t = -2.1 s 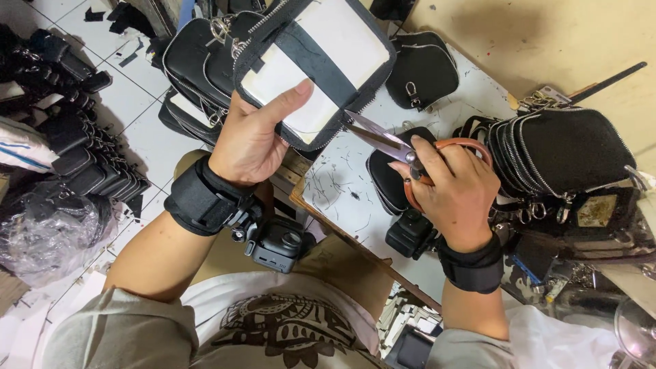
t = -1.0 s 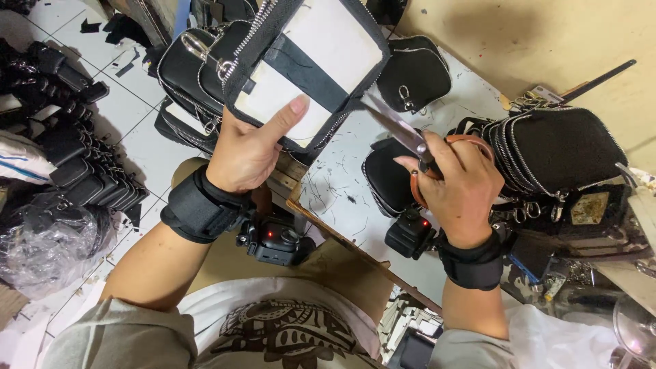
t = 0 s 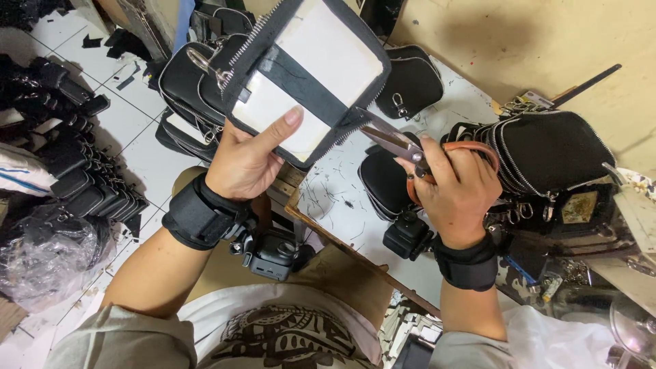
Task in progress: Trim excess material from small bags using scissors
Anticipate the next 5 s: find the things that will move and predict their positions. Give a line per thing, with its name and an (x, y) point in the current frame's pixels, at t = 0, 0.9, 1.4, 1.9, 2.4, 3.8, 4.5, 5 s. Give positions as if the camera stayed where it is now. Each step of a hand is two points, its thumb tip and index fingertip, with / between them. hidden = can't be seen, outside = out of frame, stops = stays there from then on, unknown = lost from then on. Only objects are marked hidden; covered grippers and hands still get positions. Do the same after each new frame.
orange-handled scissors: (417, 157) (435, 155) (501, 162) (519, 166) (526, 169) (537, 158) (537, 157) (519, 157)
black zippered pouch panel with white backing: (305, 80) (314, 81) (387, 112) (403, 174) (403, 182) (399, 189) stops
black zippered pouch panel with white backing: (410, 82) (410, 82) (410, 82) (410, 82) (410, 82) (410, 82) (409, 88) (430, 66)
left hand: (300, 114)/(296, 85) (310, 112)/(305, 86) (355, 146)/(367, 140) (376, 184)/(403, 178) (365, 220)/(404, 192) (376, 135)/(402, 100) (386, 126)/(393, 109) (381, 37)/(386, 42)
right hand: (403, 155)/(423, 140) (409, 154)/(435, 138) (461, 157)/(499, 147) (478, 160)/(517, 151) (485, 165)/(524, 152) (500, 159)/(533, 144) (498, 159)/(531, 149) (482, 160)/(514, 147)

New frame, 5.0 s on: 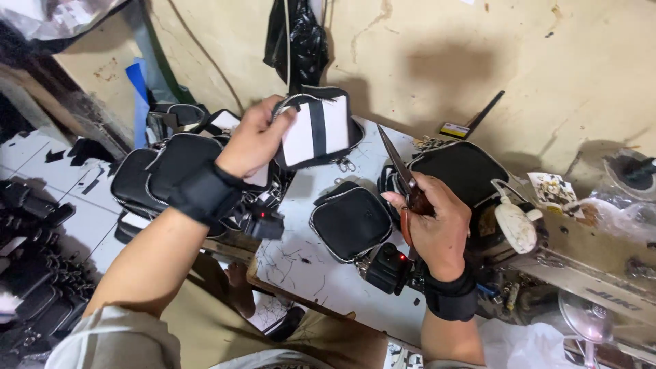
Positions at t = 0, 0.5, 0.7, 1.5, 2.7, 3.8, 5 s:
orange-handled scissors: (411, 184) (373, 195) (367, 199) (357, 202) (362, 197) (345, 206) (354, 203)
black zippered pouch panel with white backing: (316, 129) (282, 178) (279, 188) (275, 207) (256, 207) (265, 208) (276, 213)
left hand: (289, 109)/(296, 111) (247, 156)/(261, 148) (248, 172)/(260, 169) (249, 198)/(263, 185) (245, 196)/(264, 183) (247, 179)/(265, 167) (245, 186)/(262, 179)
right hand: (385, 192)/(404, 178) (359, 198)/(369, 189) (358, 199)/(366, 189) (356, 199)/(353, 188) (350, 197)/(356, 190) (349, 206)/(344, 195) (335, 214)/(343, 204)

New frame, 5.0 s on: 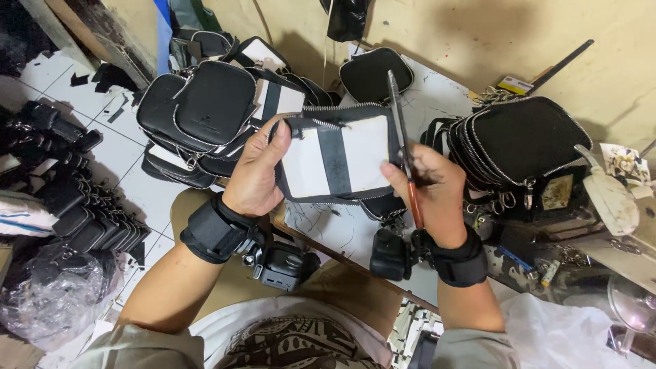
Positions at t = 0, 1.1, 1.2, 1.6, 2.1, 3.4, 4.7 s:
orange-handled scissors: (404, 156) (431, 141) (412, 152) (387, 160) (383, 160) (377, 161) (398, 148)
black zippered pouch panel with white backing: (334, 156) (322, 100) (305, 89) (274, 70) (275, 77) (279, 84) (278, 81)
left hand: (286, 127)/(304, 119) (304, 141)/(318, 127) (294, 134)/(301, 119) (276, 117)/(280, 125) (283, 130)/(291, 126) (292, 126)/(290, 115) (288, 138)/(291, 122)
right hand: (381, 165)/(391, 156) (403, 148)/(420, 129) (383, 165)/(407, 144) (367, 169)/(383, 145) (369, 164)/(385, 143) (365, 166)/(383, 148) (386, 149)/(405, 133)

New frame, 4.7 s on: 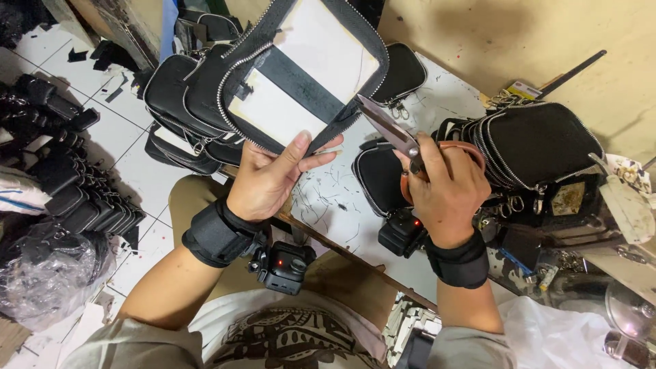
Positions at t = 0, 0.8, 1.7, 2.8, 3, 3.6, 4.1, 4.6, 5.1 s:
orange-handled scissors: (413, 150) (390, 158) (374, 162) (355, 130) (345, 132) (355, 138) (452, 182) (537, 210) (550, 154)
black zippered pouch panel with white backing: (303, 74) (309, 77) (285, 71) (217, 64) (224, 64) (224, 67) (324, 118) (410, 161) (390, 177)
left hand: (308, 133)/(313, 116) (320, 136)/(315, 108) (297, 134)/(284, 105) (233, 109)/(209, 139) (245, 116)/(230, 92) (246, 116)/(232, 89) (311, 159)/(314, 162) (371, 156)/(407, 143) (348, 132)/(395, 119)
right hand: (400, 149)/(421, 135) (392, 161)/(399, 142) (372, 162)/(378, 142) (352, 130)/(359, 114) (344, 128)/(345, 111) (340, 139)/(352, 126) (419, 180)/(442, 168) (502, 193)/(527, 184) (517, 150)/(540, 134)

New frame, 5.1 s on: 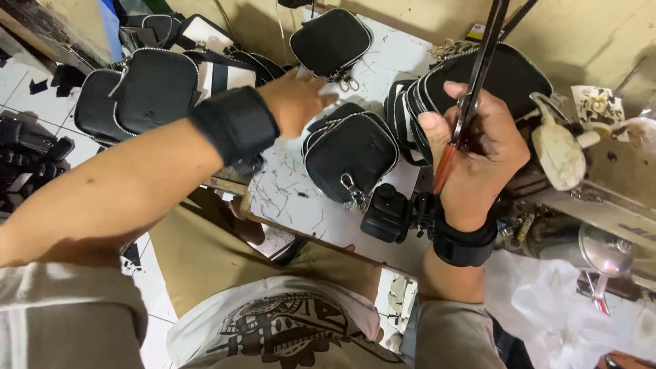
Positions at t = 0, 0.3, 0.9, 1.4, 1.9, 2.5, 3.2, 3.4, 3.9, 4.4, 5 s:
orange-handled scissors: (463, 111) (467, 102) (463, 96) (386, 108) (320, 122) (322, 117) (313, 122) (307, 123) (332, 113) (319, 120) (312, 132)
black zippered pouch panel with white backing: (330, 42) (330, 42) (341, 30) (220, 73) (87, 141) (113, 136) (88, 151) (89, 152) (99, 143) (84, 146) (75, 158)
left hand: (289, 117)/(339, 94) (308, 84)/(334, 45) (308, 58)/(315, 62) (185, 25)/(181, 29) (150, 91)/(156, 86) (155, 101)/(159, 93) (165, 110)/(170, 100) (162, 108)/(165, 99) (138, 106)/(134, 79) (152, 125)/(166, 87) (160, 129)/(175, 87)
right hand: (429, 112)/(452, 90) (429, 105)/(452, 83) (427, 107)/(450, 82) (359, 125)/(378, 98) (297, 128)/(315, 99) (333, 114)/(325, 97) (326, 117)/(315, 102) (318, 121)/(303, 104) (335, 112)/(329, 98) (331, 125)/(321, 106) (324, 137)/(313, 118)

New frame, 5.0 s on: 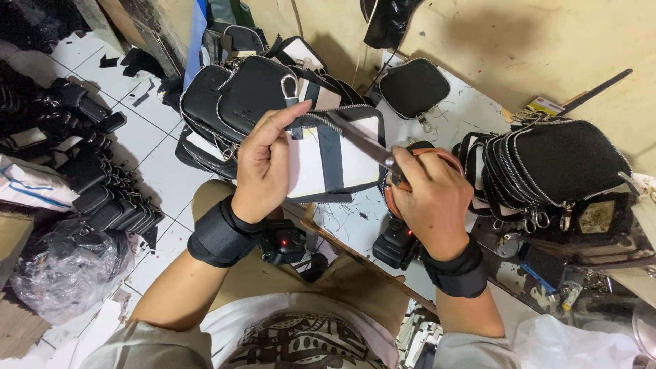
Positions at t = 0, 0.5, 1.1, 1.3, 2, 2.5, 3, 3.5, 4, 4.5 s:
orange-handled scissors: (390, 162) (388, 164) (383, 165) (383, 166) (406, 159) (401, 161) (402, 159) (418, 155) (452, 140) (407, 155)
black zippered pouch panel with white backing: (331, 154) (327, 147) (331, 152) (330, 153) (328, 156) (330, 157) (330, 157) (332, 160) (368, 140) (295, 66)
left hand: (277, 133)/(308, 101) (268, 134)/(299, 102) (277, 137)/(309, 103) (274, 137)/(310, 121) (274, 138)/(309, 134) (277, 139)/(311, 137) (276, 141)/(310, 138) (276, 141)/(310, 135) (336, 173)/(350, 157) (288, 104)/(290, 90)
right hand: (398, 169)/(395, 150) (395, 168)/(394, 152) (397, 168)/(393, 154) (402, 171)/(394, 155) (421, 160)/(414, 143) (412, 160)/(406, 146) (421, 160)/(409, 144) (397, 162)/(411, 146) (423, 144)/(427, 131) (385, 167)/(407, 139)

